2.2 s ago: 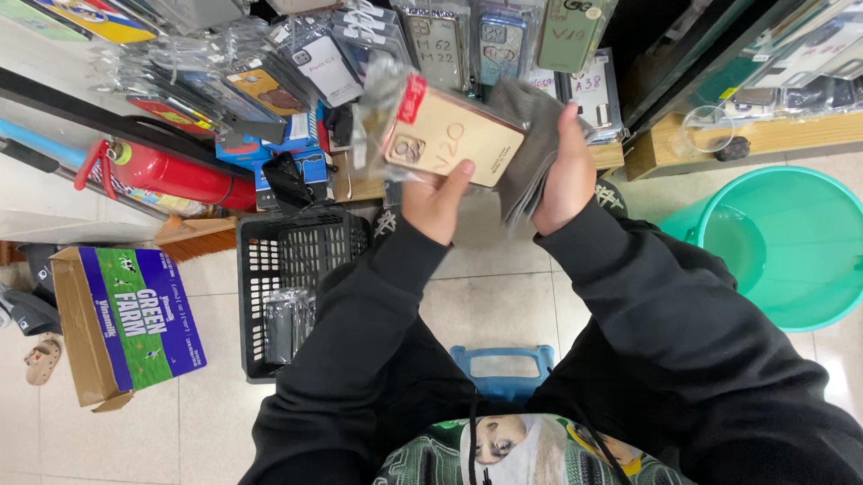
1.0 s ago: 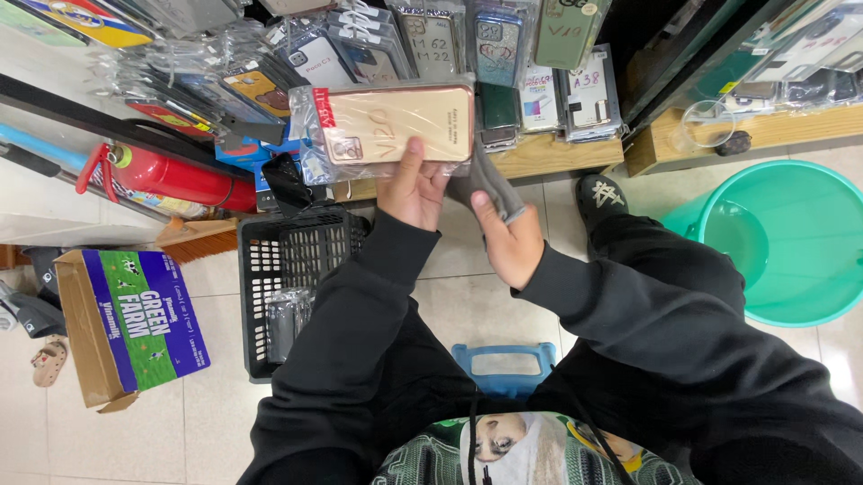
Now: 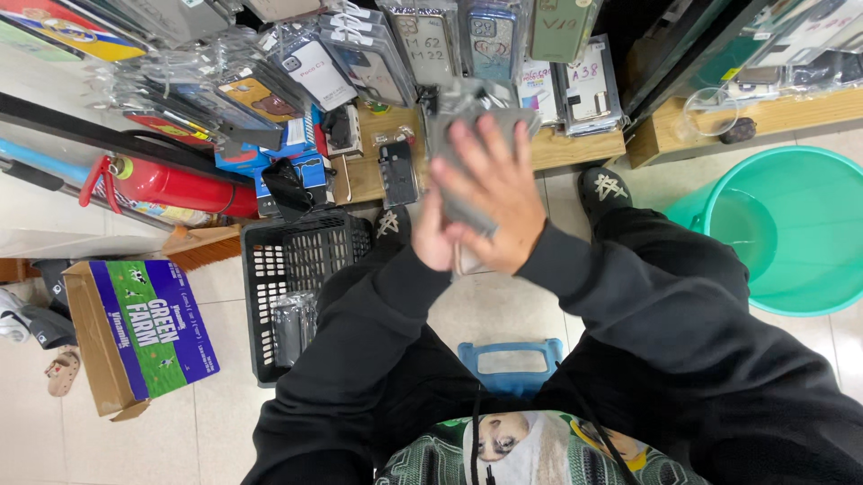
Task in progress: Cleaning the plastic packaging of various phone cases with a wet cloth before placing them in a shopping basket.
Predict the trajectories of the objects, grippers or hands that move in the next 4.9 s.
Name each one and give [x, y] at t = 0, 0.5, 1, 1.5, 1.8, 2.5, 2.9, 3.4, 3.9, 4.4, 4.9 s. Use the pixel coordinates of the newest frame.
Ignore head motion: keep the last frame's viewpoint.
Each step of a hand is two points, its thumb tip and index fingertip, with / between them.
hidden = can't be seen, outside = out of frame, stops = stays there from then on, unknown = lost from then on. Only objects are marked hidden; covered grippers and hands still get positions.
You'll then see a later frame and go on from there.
gold phone case in clear plastic packaging: [465, 97] [473, 173] [446, 133] [503, 209] [408, 146] [466, 181] [409, 145] [451, 122] [495, 189] [390, 148] [437, 133]
gray cleaning cloth: [472, 168] [548, 109] [445, 209] [517, 95] [546, 108] [507, 131] [495, 161] [450, 195] [528, 109] [464, 210] [469, 207]
left hand: [438, 172]/[475, 151] [462, 194]/[481, 163] [402, 177]/[447, 137] [512, 230]/[505, 154] [393, 160]/[405, 119] [449, 198]/[472, 177] [402, 154]/[414, 117] [409, 163]/[438, 126] [497, 225]/[487, 136] [361, 144]/[380, 101] [424, 168]/[418, 103]
right hand: [444, 233]/[426, 158] [588, 88]/[569, 72] [436, 255]/[427, 182] [541, 103]/[477, 83] [554, 146]/[546, 66] [506, 157]/[495, 86] [510, 213]/[469, 138] [451, 236]/[427, 161] [565, 101]/[528, 46] [489, 243]/[446, 189] [474, 231]/[456, 158]

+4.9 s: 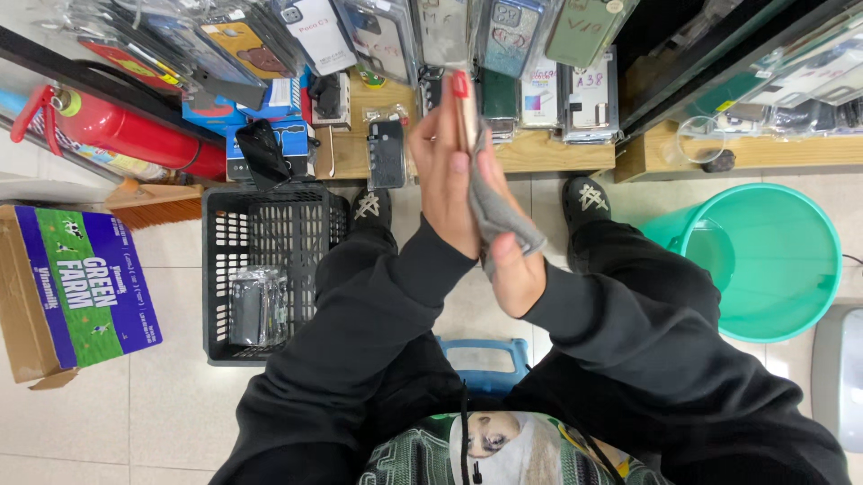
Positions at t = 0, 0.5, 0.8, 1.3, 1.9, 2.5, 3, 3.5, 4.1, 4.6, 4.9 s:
gold phone case in clear plastic packaging: [467, 121] [516, 207] [487, 178] [480, 100] [522, 187] [433, 104] [511, 165] [446, 86] [521, 202] [482, 165] [465, 195]
gray cleaning cloth: [496, 209] [547, 127] [567, 118] [480, 187] [595, 91] [494, 190] [592, 106] [460, 195] [560, 96] [558, 96] [492, 131]
left hand: [449, 159]/[448, 85] [527, 215]/[526, 138] [482, 206]/[506, 159] [431, 145]/[475, 130] [498, 248]/[510, 169] [441, 164]/[423, 93] [500, 215]/[499, 140] [405, 121]/[462, 108] [522, 225]/[536, 177] [486, 153]/[483, 100] [477, 164]/[485, 153]
right hand: [502, 236]/[486, 152] [570, 157]/[538, 69] [631, 80]/[580, 56] [438, 247]/[439, 168] [635, 83]/[562, 50] [478, 223]/[486, 143] [604, 113]/[597, 48] [427, 256]/[413, 189] [566, 118]/[554, 47] [594, 54]/[600, 63] [482, 174]/[458, 122]

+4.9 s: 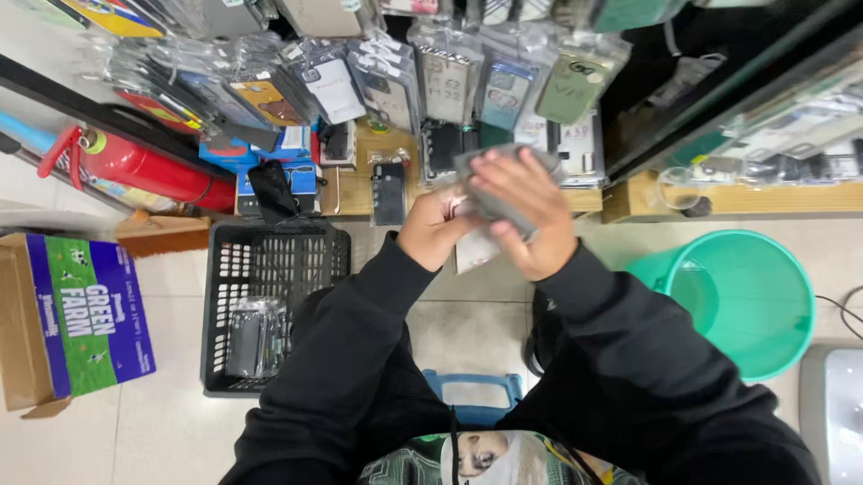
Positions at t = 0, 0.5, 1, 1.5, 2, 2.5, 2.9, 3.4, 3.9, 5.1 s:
gold phone case in clear plastic packaging: [472, 242] [482, 262] [491, 247] [481, 242] [471, 237] [496, 169] [480, 247] [471, 239] [470, 302] [470, 246]
gray cleaning cloth: [502, 191] [500, 203] [529, 198] [506, 244] [548, 190] [469, 233] [506, 186] [520, 173] [490, 220] [489, 228]
left hand: [484, 212]/[492, 203] [490, 232]/[503, 199] [495, 223]/[496, 175] [501, 264]/[512, 241] [479, 239]/[478, 179] [467, 182]/[483, 182] [491, 244]/[490, 180] [478, 229]/[478, 172] [482, 260]/[484, 200] [464, 227]/[465, 162]
right hand: [492, 234]/[468, 179] [501, 258]/[469, 197] [555, 250]/[500, 176] [480, 320]/[455, 253] [585, 173]/[585, 173] [492, 304]/[445, 247] [502, 208]/[498, 159] [530, 228]/[490, 166] [478, 300]/[439, 235] [499, 246]/[479, 191]

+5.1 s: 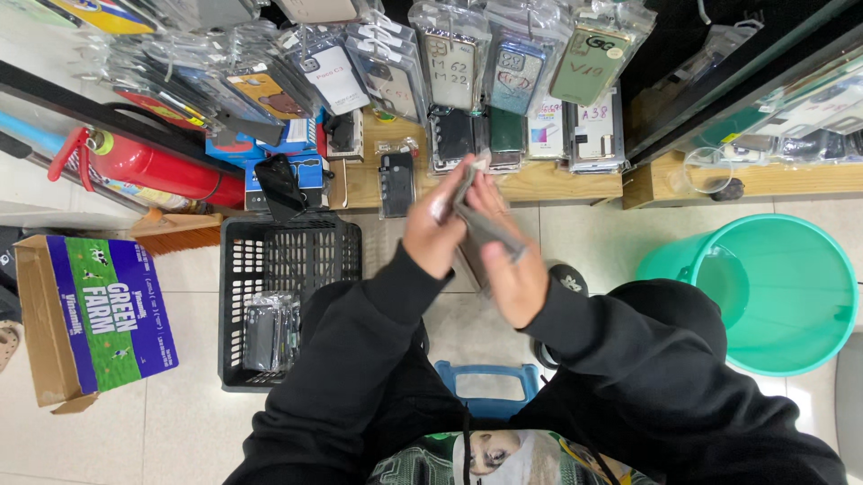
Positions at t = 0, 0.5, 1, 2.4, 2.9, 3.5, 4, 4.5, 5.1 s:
gold phone case in clear plastic packaging: [468, 242] [481, 258] [462, 229] [397, 190] [462, 237] [438, 196] [453, 168] [500, 250] [408, 186]
gray cleaning cloth: [483, 222] [492, 210] [535, 183] [481, 277] [505, 228] [555, 178] [451, 238] [541, 174] [536, 174]
left hand: [462, 224]/[462, 160] [493, 248]/[476, 168] [445, 225]/[441, 155] [360, 154]/[375, 150] [456, 188]/[456, 181] [415, 165]/[439, 164] [420, 175]/[470, 159] [504, 256]/[517, 211] [385, 163]/[422, 138]
right hand: [492, 240]/[473, 186] [493, 213]/[491, 162] [554, 154]/[528, 132] [492, 324]/[460, 252] [498, 246]/[490, 182] [541, 205]/[541, 149] [448, 273]/[437, 218] [574, 137]/[547, 132] [530, 178]/[534, 147]

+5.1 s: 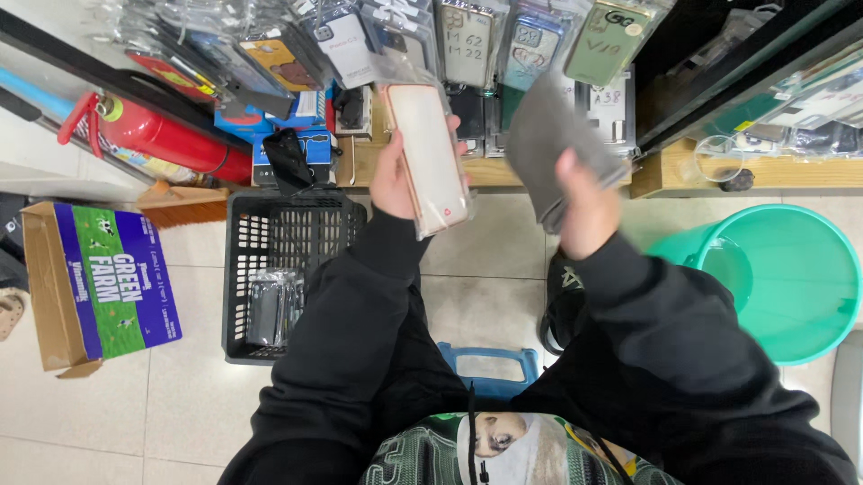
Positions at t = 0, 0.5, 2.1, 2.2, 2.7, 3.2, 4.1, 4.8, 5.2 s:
gold phone case in clear plastic packaging: [425, 151] [497, 125] [272, 176] [271, 184] [287, 297] stops
gray cleaning cloth: [553, 145] [497, 203] hidden [755, 223] [560, 128] [528, 126] [525, 159] [501, 133] [507, 139]
left hand: [401, 132]/[438, 109] [478, 162]/[512, 143] [285, 200]/[268, 194] [283, 207]/[264, 201] [513, 163]/[503, 139] [536, 160]/[520, 144] [534, 175]/[507, 170] [406, 90]/[403, 101] [428, 84]/[426, 101]
right hand: [548, 147]/[552, 119] [476, 232]/[476, 161] unknown

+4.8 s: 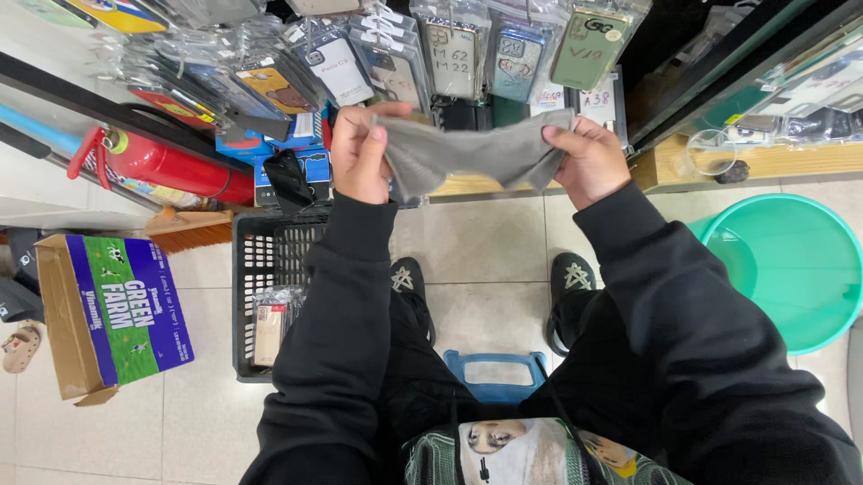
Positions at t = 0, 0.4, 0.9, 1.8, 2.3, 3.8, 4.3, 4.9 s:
gray cleaning cloth: [472, 152] [480, 157] [468, 195] [489, 210] [455, 161] [469, 139] [478, 145] [489, 149]
left hand: [374, 121]/[374, 130] [396, 113]/[397, 128] [449, 152]/[437, 118] [482, 180]/[471, 184] [376, 119]/[368, 122] [353, 114]/[353, 120] [368, 117]/[371, 120] [391, 124]/[394, 125]
right hand: [550, 122]/[553, 121] [564, 110]/[570, 103] [476, 189]/[479, 172] [494, 204]/[520, 214] [531, 193]/[531, 176] [578, 124]/[588, 112] [589, 127]/[598, 109] [592, 98]/[603, 97]

